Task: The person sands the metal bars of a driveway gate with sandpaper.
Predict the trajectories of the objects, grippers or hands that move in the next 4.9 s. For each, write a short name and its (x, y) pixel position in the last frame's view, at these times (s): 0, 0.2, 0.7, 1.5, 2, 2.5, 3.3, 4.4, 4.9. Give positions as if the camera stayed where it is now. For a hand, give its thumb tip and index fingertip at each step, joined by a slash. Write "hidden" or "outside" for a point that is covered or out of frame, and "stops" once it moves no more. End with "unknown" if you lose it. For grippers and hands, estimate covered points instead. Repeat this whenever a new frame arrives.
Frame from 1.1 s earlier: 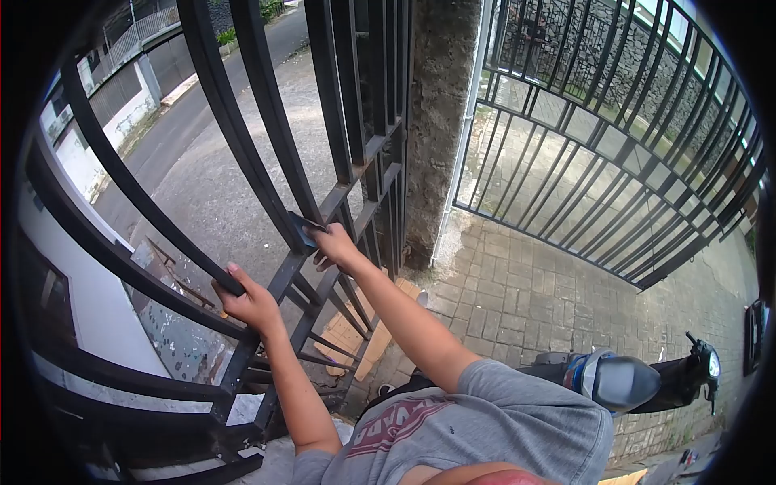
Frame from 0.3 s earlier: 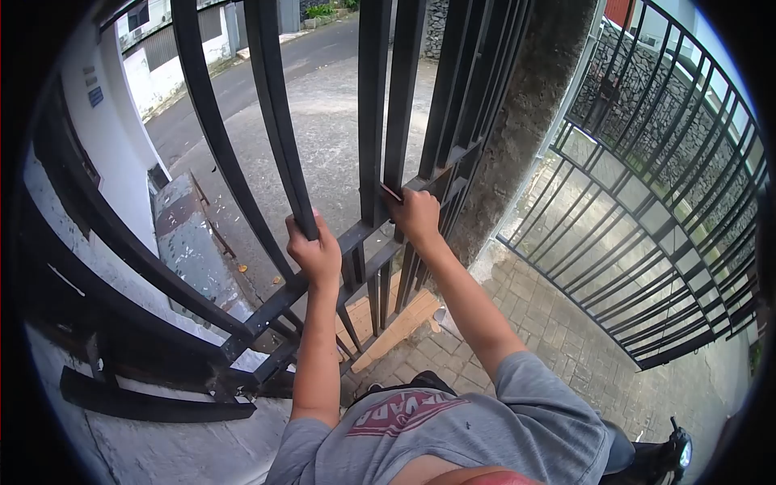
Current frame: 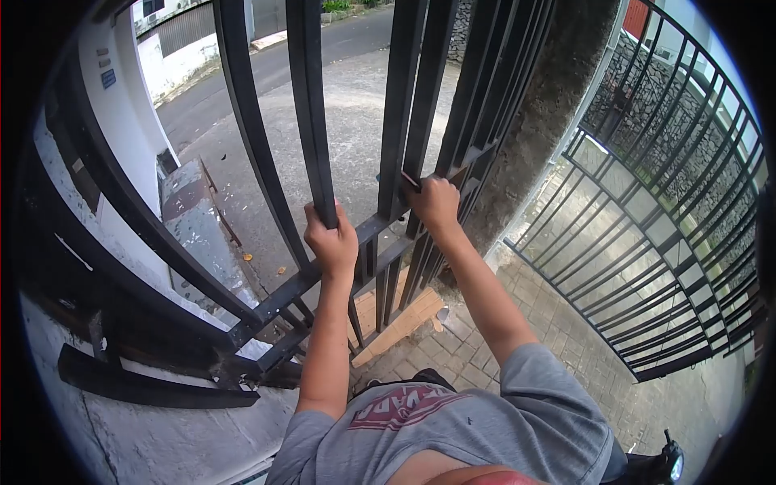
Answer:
blue-backed dark sandpaper sheet: (410, 187) (421, 156) (419, 125) (414, 151) (407, 180) (405, 154) hidden (394, 303) (394, 303)
right hand: (405, 190)/(427, 191) (410, 160)/(440, 169) (410, 124)/(440, 137) (405, 155)/(428, 167) (407, 163)/(428, 173) (406, 154)/(439, 140) (435, 214)/(442, 208) unknown

